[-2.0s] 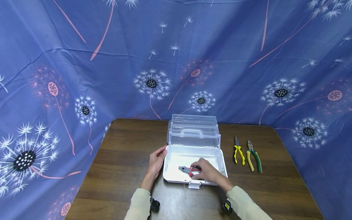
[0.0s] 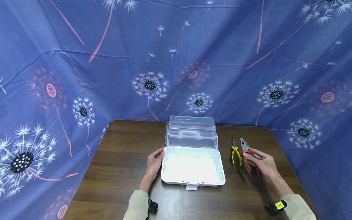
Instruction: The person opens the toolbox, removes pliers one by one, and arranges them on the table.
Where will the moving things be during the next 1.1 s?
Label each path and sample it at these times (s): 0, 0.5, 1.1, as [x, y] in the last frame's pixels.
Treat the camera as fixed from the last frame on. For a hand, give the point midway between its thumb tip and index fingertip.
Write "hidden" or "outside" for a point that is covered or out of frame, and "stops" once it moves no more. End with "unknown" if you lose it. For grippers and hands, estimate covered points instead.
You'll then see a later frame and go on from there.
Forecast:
red and black pliers: [249, 156] [264, 158] [264, 163]
right hand: [251, 152] [269, 155] [267, 161]

